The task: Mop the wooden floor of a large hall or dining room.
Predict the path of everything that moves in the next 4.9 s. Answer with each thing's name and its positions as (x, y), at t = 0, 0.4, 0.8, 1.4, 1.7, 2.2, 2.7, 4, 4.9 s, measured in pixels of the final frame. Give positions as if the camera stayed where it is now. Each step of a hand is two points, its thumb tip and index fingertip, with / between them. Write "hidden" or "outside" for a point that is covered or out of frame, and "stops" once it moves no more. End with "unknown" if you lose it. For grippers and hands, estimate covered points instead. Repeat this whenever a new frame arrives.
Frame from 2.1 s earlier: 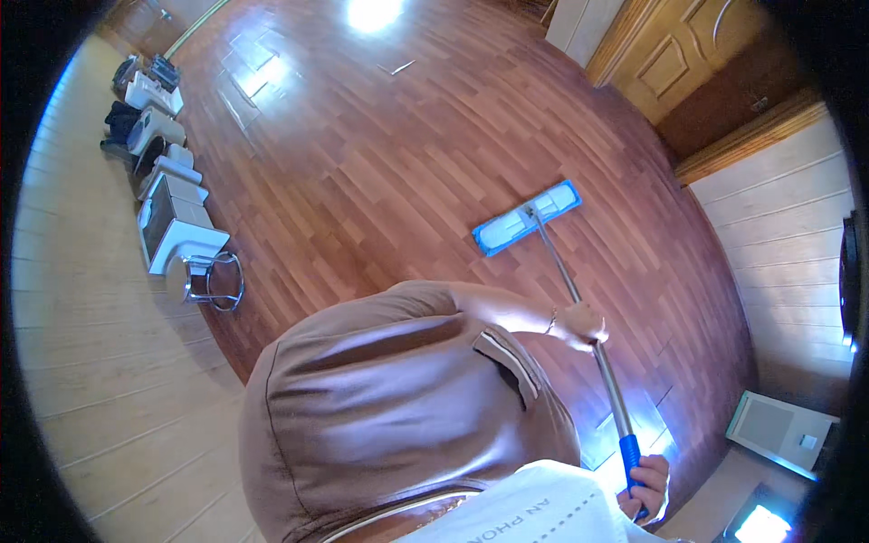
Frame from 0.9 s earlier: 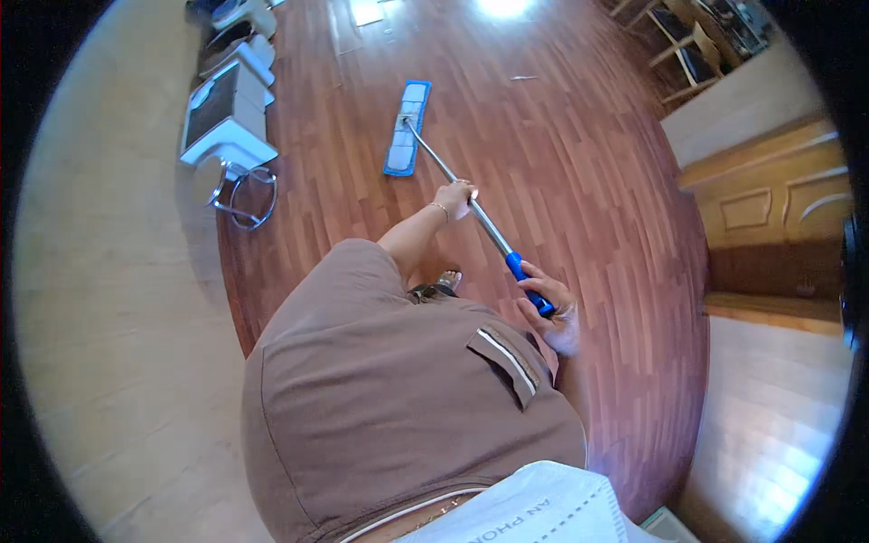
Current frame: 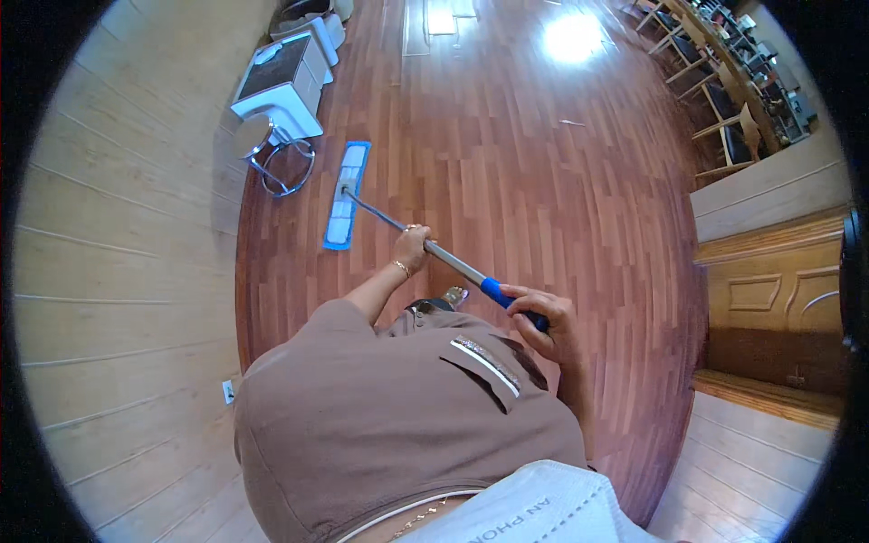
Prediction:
blue flat mop with metal handle: (348, 193) (446, 208) (561, 244) (602, 243) (602, 226) (641, 308) (622, 465) outside (682, 499)
left hand: (435, 240)/(423, 241) (513, 266)/(502, 265) (552, 304)/(555, 290) (556, 362)/(575, 304) (541, 308)/(541, 257) (547, 216)/(576, 178) (614, 428)/(636, 416) (639, 513)/(639, 516) (708, 481)/(713, 480)
right hand: (517, 318)/(512, 311) (595, 392)/(598, 388) (555, 438)/(578, 422) (506, 258)/(516, 247) (502, 233)/(508, 230) (540, 254)/(547, 260) (570, 387)/(578, 388) (559, 496)/(557, 501) (650, 456)/(649, 459)

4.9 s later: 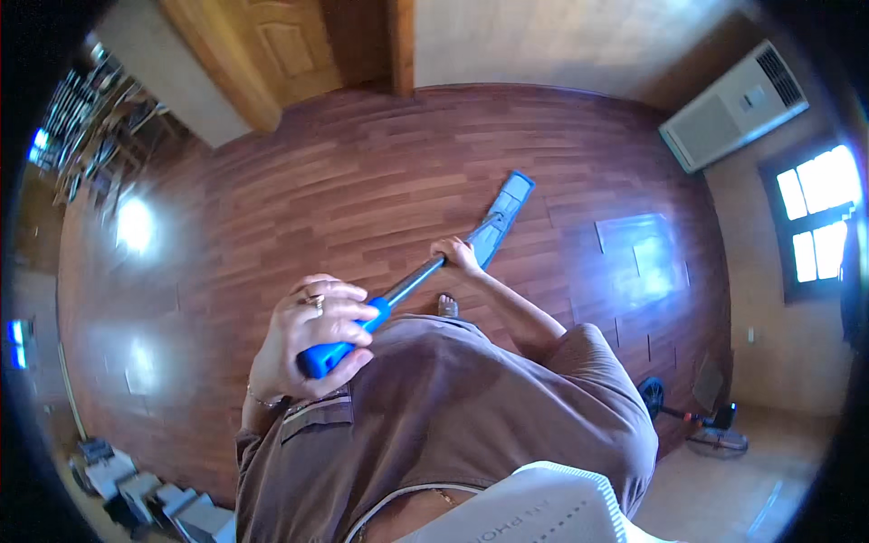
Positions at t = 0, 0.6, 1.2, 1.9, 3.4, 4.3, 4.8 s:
blue flat mop with metal handle: (497, 220) (239, 299) (328, 225) (572, 203) (432, 123) (476, 133) (503, 209)
left hand: (366, 360)/(363, 342) (249, 520)/(210, 498) (278, 460)/(247, 430) (451, 311)/(456, 285) (431, 241)/(441, 230) (534, 249)/(525, 230) (594, 338)/(605, 316)
right hand: (430, 265)/(436, 261) (269, 368)/(266, 365) (312, 297)/(310, 294) (481, 231)/(487, 221) (416, 243)/(437, 209) (533, 250)/(566, 221) (633, 323)/(645, 312)

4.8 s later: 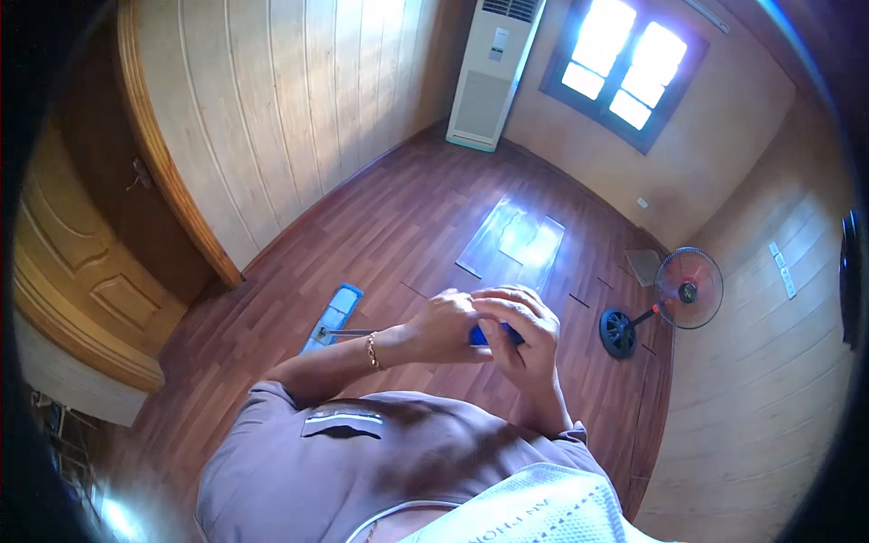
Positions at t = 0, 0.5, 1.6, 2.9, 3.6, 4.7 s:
blue flat mop with metal handle: (327, 330) (295, 332) (167, 380) (214, 497) (300, 398) (209, 477)
left hand: (488, 351)/(482, 329) (378, 359)/(374, 357) (227, 386)/(227, 391) (260, 448)/(257, 458) (381, 400)/(375, 399) (273, 448)/(276, 462)
right hand: (479, 322)/(478, 306) (435, 382)/(453, 390) (227, 434)/(221, 423) (265, 433)/(258, 429) (488, 444)/(485, 438) outside

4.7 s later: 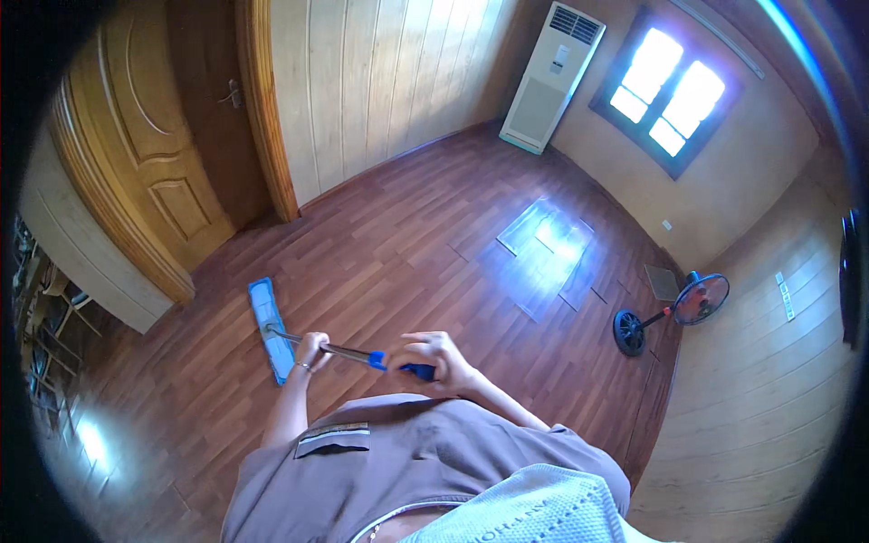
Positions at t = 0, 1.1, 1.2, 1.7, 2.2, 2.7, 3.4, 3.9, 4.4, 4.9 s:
blue flat mop with metal handle: (272, 329) (199, 472) (195, 466) (216, 488) (241, 430) (222, 438) (148, 432) (159, 421) (229, 410) (204, 428)
left hand: (326, 337)/(324, 352) (258, 442)/(252, 448) (260, 430)/(256, 435) (278, 409)/(274, 413) (329, 370)/(321, 363) (280, 337)/(266, 330) outside outside outside outside
right hand: (401, 378)/(398, 365) (298, 441)/(290, 437) (295, 419)/(287, 417) (313, 377)/(308, 380) (328, 320)/(326, 319) (321, 322)/(321, 321) (219, 394)/(211, 394) (272, 354)/(261, 355) (415, 224)/(409, 222) (344, 259)/(341, 261)

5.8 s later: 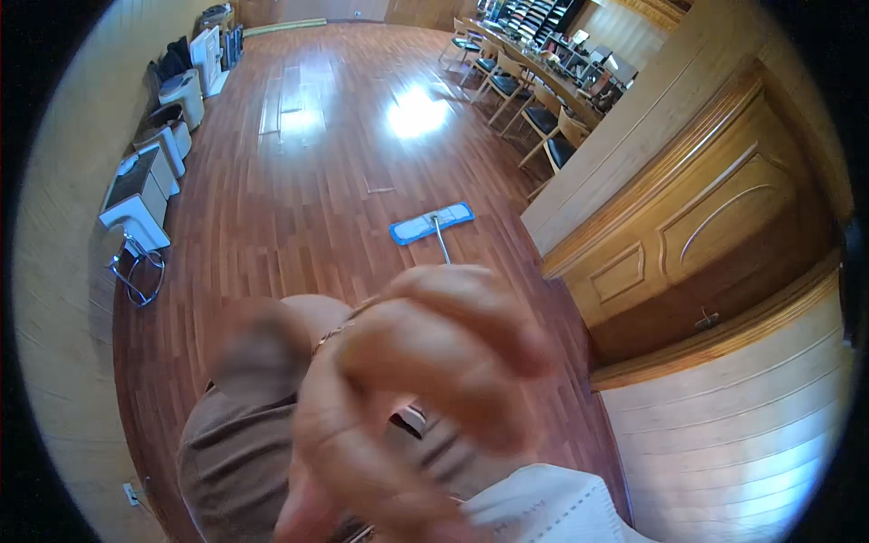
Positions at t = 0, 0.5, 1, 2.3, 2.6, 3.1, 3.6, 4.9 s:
blue flat mop with metal handle: (434, 221) (433, 290) (441, 402) (377, 262) (328, 228) (265, 231) (336, 327) outside
left hand: outside outside outside (428, 358)/(425, 355) (375, 313)/(366, 308) (315, 312)/(309, 310) (368, 403)/(354, 393) outside
right hand: (465, 346)/(463, 341) (541, 480)/(538, 474) outside (454, 428)/(452, 428) (368, 368)/(368, 364) (325, 369)/(327, 365) (363, 509)/(367, 504) unknown

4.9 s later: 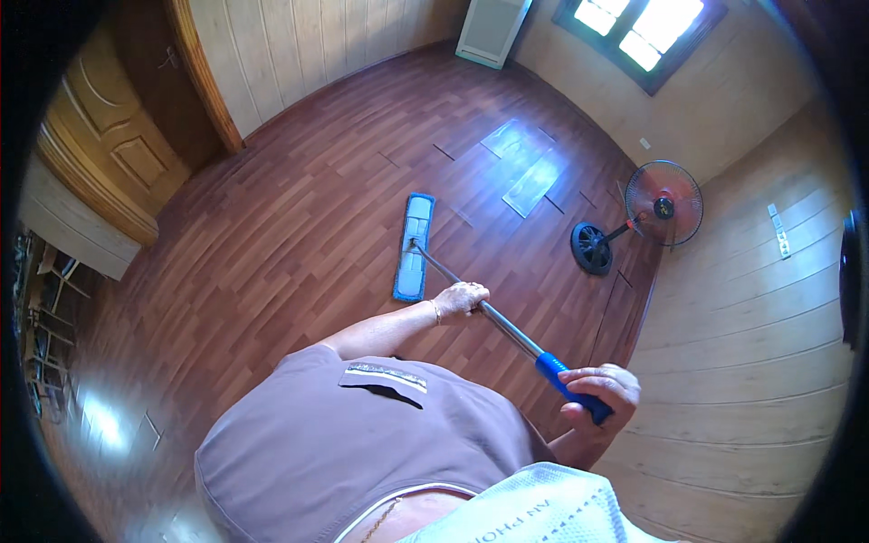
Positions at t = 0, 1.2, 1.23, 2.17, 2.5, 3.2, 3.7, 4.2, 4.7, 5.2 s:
blue flat mop with metal handle: (414, 246) (204, 502) (200, 505) outside outside outside outside (362, 499) outside outside
left hand: (483, 314)/(481, 304) (265, 407)/(264, 420) (259, 412)/(258, 426) (259, 493)/(265, 505) (280, 472)/(285, 486) (365, 480)/(342, 475) unknown
right hand: (560, 410)/(577, 383) (247, 494)/(246, 469) (241, 499)/(239, 477) (260, 539)/(262, 538) outside outside (341, 539)/(332, 537) (342, 531)/(340, 526) (339, 534)/(336, 531) outside

